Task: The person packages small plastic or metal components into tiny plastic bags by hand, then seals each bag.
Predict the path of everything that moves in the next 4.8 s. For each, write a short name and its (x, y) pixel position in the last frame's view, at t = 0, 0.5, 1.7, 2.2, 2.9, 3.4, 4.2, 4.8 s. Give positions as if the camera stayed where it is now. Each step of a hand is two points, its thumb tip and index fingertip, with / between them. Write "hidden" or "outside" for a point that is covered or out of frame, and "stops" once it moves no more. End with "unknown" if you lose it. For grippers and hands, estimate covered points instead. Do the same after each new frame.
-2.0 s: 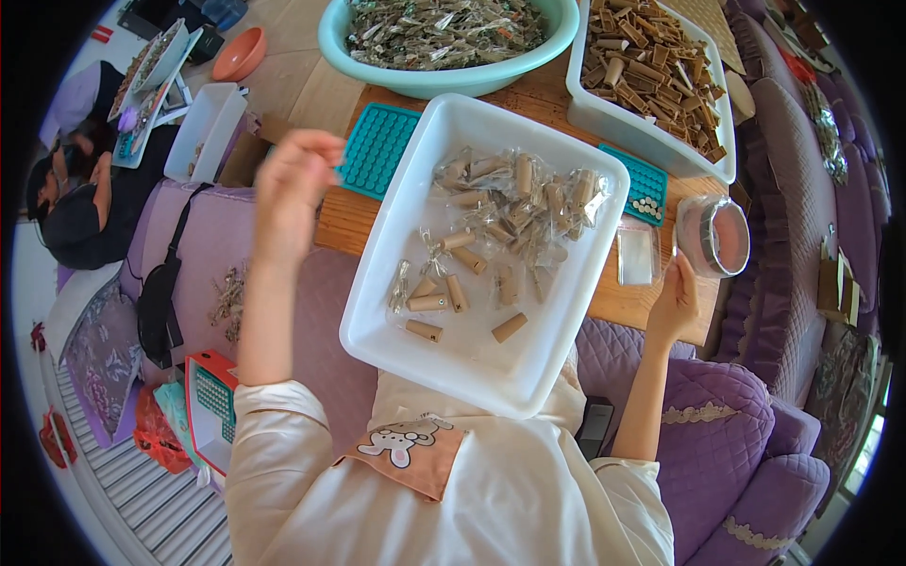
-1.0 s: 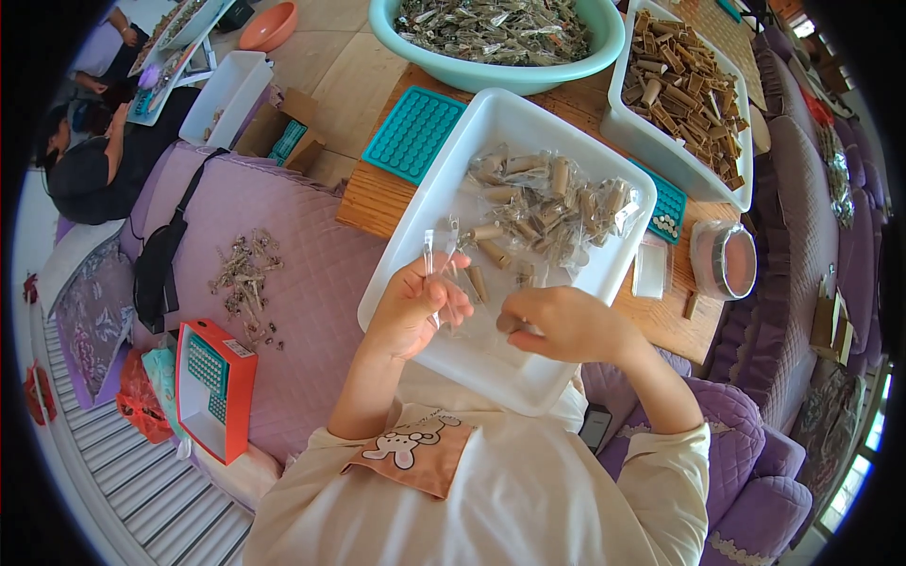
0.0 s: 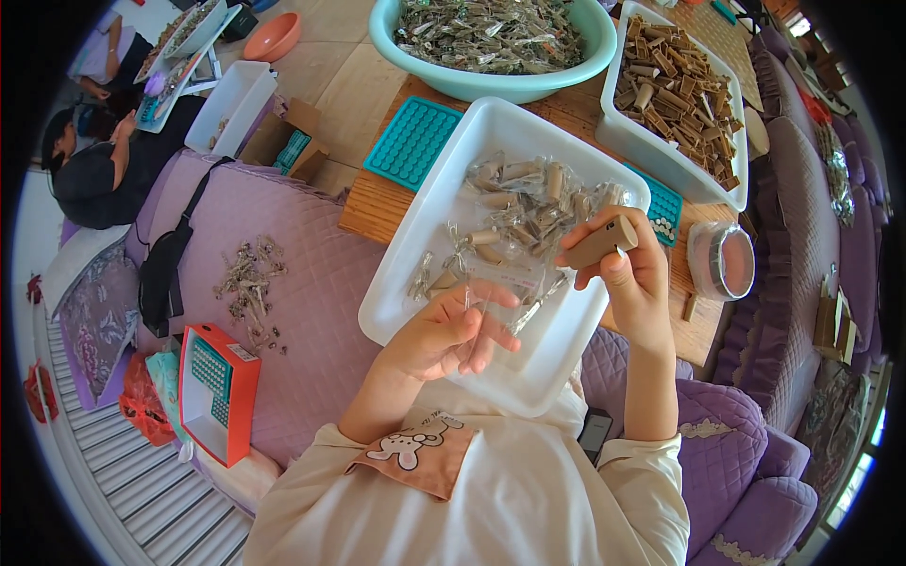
small clear plastic bag: (495, 300) (490, 309) (464, 251) (494, 277) (546, 265) (526, 249) (496, 216) (486, 200)
brown cylinder with slim wire bundle: (599, 245) (603, 237) (527, 252) (521, 270) (593, 237) (610, 213) (620, 168) (558, 168)
left hand: (467, 312)/(509, 300) (466, 314)/(515, 306) (454, 251)/(461, 250) (493, 272)/(503, 271) (532, 278)/(540, 278) (504, 262)/(508, 242) (480, 230)/(476, 210) (480, 220)/(467, 197)
right hand: (612, 256)/(591, 224) (626, 248)/(595, 215) (525, 262)/(530, 234) (516, 251)/(496, 237) (606, 239)/(601, 226) (626, 220)/(619, 199) (623, 192)/(636, 161) (578, 200)/(580, 161)

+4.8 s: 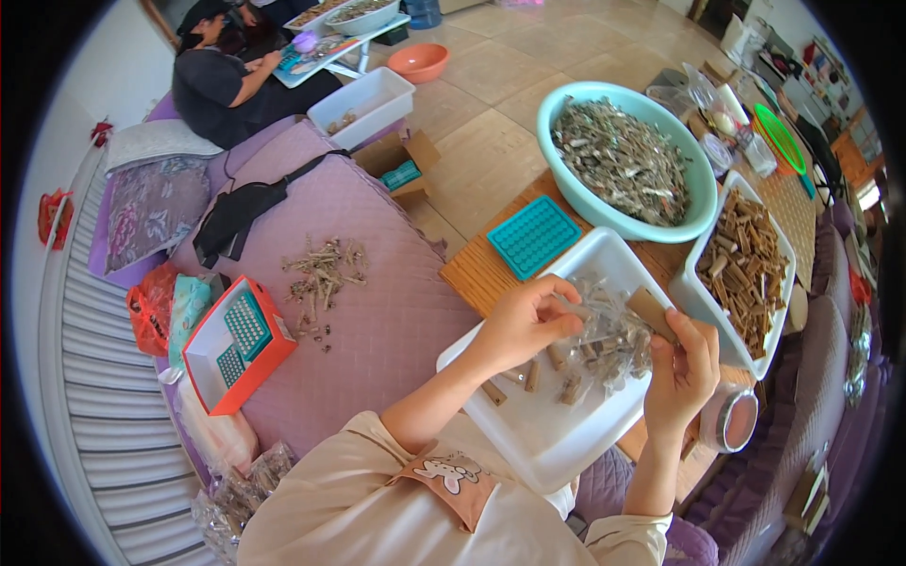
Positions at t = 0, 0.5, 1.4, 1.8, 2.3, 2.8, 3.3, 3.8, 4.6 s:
small clear plastic bag: (587, 314) (593, 326) (602, 350) (599, 362) (585, 383) (595, 394) (593, 408) (628, 360) hidden
brown cylinder with slim wire bundle: (653, 314) (641, 325) (629, 347) (602, 360) (575, 403) (589, 399) (585, 412) (626, 362) hidden
left hand: (578, 327)/(574, 306) (585, 338)/(582, 312) (591, 363)/(595, 325) (597, 371)/(596, 334) (583, 369)/(602, 361) (541, 326)/(545, 320) (580, 376)/(570, 377) (542, 343)/(528, 344) (469, 250)/(479, 246)
right hand: (654, 340)/(669, 315) (644, 348)/(657, 325) (617, 368)/(622, 341) (616, 363)/(617, 338) (596, 377)/(595, 367) (616, 387)/(606, 377) (622, 385)/(616, 386) (635, 345)/(647, 366) (550, 349)/(554, 335)

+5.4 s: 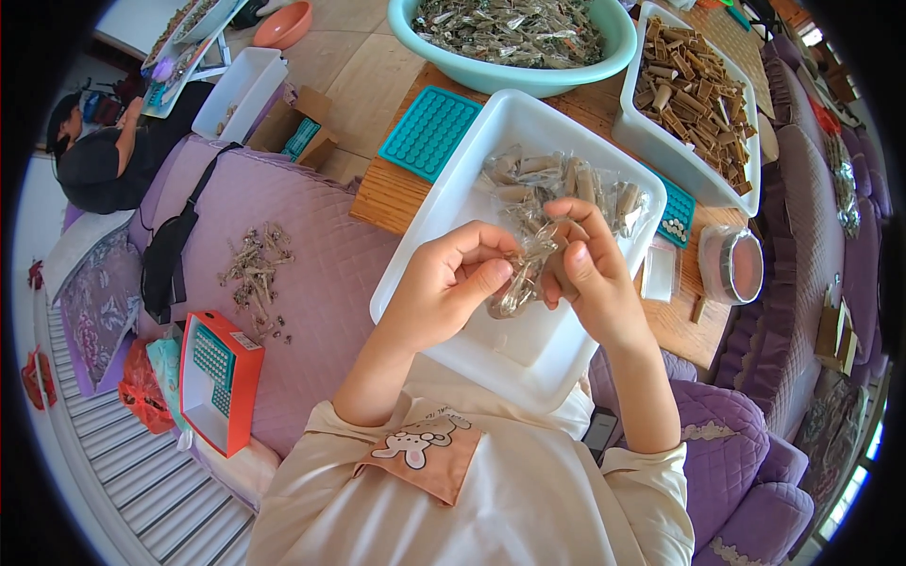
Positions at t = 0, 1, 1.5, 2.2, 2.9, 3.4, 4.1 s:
brown cylinder with silver wire bundle: (562, 269) (631, 302) (622, 355) (607, 337) (555, 326) (593, 349) (654, 355)
brown cylinder with silver wire bundle: (507, 297) (536, 305) (547, 281) (550, 292) (505, 330) (519, 284) (530, 318)
left hand: (509, 265)/(514, 251) (537, 308)/(540, 275) (537, 305)/(547, 280) (550, 326)/(559, 301) (496, 269)/(515, 243) (540, 307)/(534, 268) (550, 344)/(554, 285)
right hand: (567, 241)/(547, 220) (657, 293)/(628, 245) (600, 368)/(615, 343) (574, 343)/(596, 308) (518, 337)/(554, 304) (559, 341)/(595, 314) (625, 360)/(647, 329)

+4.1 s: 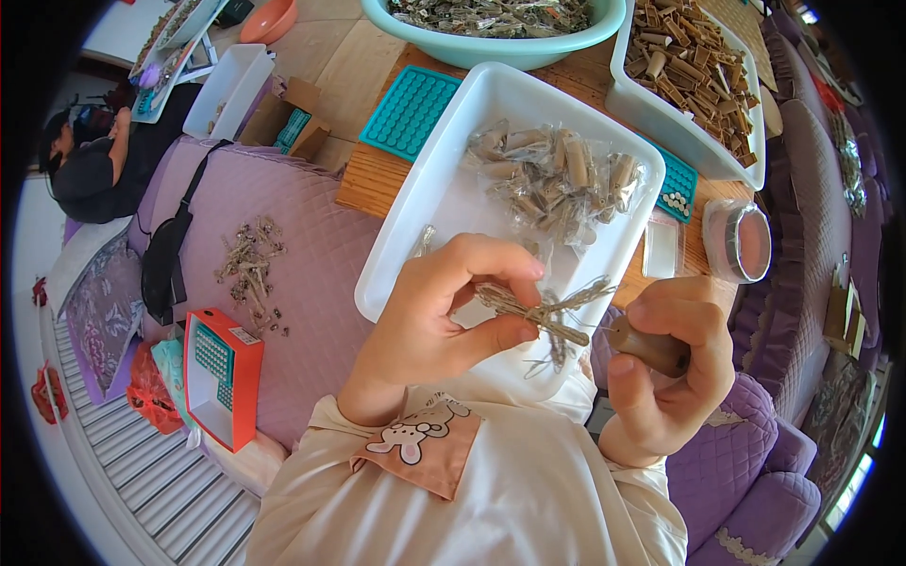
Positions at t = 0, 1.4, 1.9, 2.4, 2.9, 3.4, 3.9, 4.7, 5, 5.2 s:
brown cylinder with silver wire bundle: (648, 347) (607, 345) (591, 309) (585, 305) (595, 313) (596, 343) (599, 330) (627, 235) (644, 251) (644, 245)
brown cylinder with silver wire bundle: (510, 304) (529, 349) (506, 290) (523, 301) (541, 288) (525, 345) (568, 245) (554, 249) (511, 209) (491, 191)
left hand: (534, 333)/(533, 268) (541, 369)/(533, 320) (519, 328)/(505, 242) (538, 342)/(543, 262) (539, 385)/(534, 322) (538, 402)/(558, 292) (549, 375)/(583, 289) (537, 332)/(568, 286) (537, 286)/(542, 240) (530, 263)/(534, 232)
right hand: (617, 352)/(640, 317) (601, 358)/(579, 344) (571, 332)/(557, 314) (578, 327)/(575, 284) (600, 334)/(588, 296) (610, 365)/(592, 331) (588, 344)/(594, 310) (599, 282)/(573, 182) (653, 282)/(586, 195) (594, 257)/(575, 207)

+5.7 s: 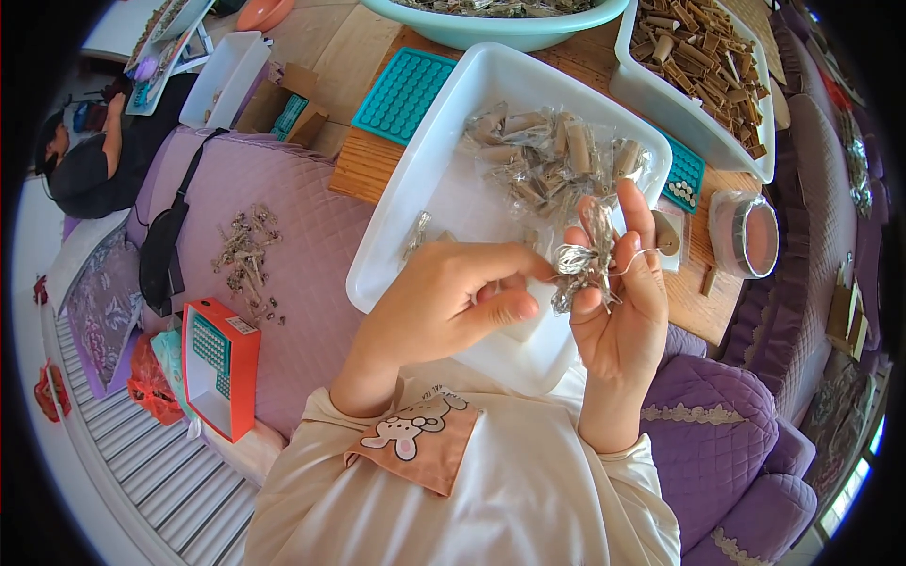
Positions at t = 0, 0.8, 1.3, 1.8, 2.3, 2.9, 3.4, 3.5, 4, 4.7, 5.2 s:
brown cylinder with silver wire bundle: (664, 239) (659, 243) (711, 259) (695, 255) (689, 252) (701, 262) (685, 252) (684, 253) (683, 278) (692, 287) (680, 323)
brown cylinder with silver wire bundle: (569, 276) (562, 287) (558, 254) (562, 275) (551, 303) (559, 302) (538, 297) (544, 307) (539, 284) (550, 261) (539, 264)
left hand: (541, 306)/(535, 276) (587, 317)/(567, 250) (529, 243)/(532, 237) (531, 241)/(525, 236) (552, 284)/(543, 275) (541, 265)/(529, 265) (526, 246)/(517, 244) (526, 245)/(517, 244) (515, 251)/(509, 243) (546, 263)/(538, 247) (549, 287)/(552, 269)
right hand: (640, 240)/(620, 184) (661, 243)/(643, 178) (666, 241)/(655, 184) (666, 245)/(642, 191) (670, 242)/(645, 185) (691, 256)/(672, 188) (674, 245)/(655, 183) (673, 245)/(654, 183) (675, 263)/(664, 200) (678, 271)/(669, 204) (629, 297)/(645, 229)

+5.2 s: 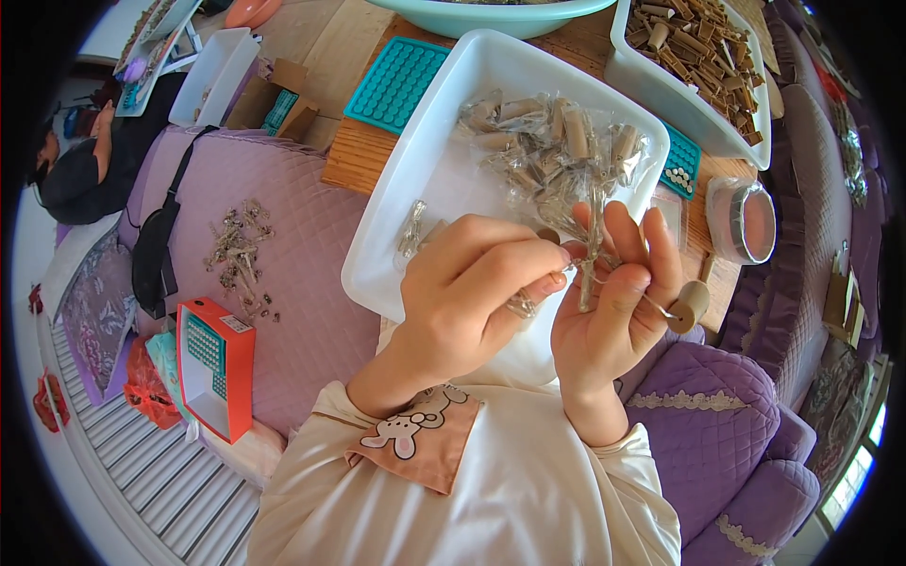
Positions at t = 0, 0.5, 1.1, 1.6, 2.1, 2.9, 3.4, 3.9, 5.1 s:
brown cylinder with silver wire bundle: (688, 306) (669, 357) (626, 370) (662, 340) (697, 335) (596, 323) (660, 265) (668, 262) (646, 281)
brown cylinder with silver wire bundle: (544, 248) (525, 298) (502, 315) (501, 244) (521, 266) (483, 254) (546, 273) (516, 264) (464, 243)
left hand: (554, 272)/(557, 252) (542, 251)/(533, 248) (535, 224)/(522, 232) (547, 235)/(526, 221) (559, 241)/(545, 229) (524, 233)/(509, 211) (548, 225)/(551, 196) (572, 279)/(551, 251) (455, 152)/(507, 179)
right hand: (636, 281)/(650, 211) (586, 306)/(627, 247) (591, 314)/(639, 260) (621, 319)/(648, 236) (686, 360)/(682, 282) (595, 358)/(541, 283) (696, 285)/(613, 230) (708, 278)/(620, 227) (614, 293)/(599, 270)

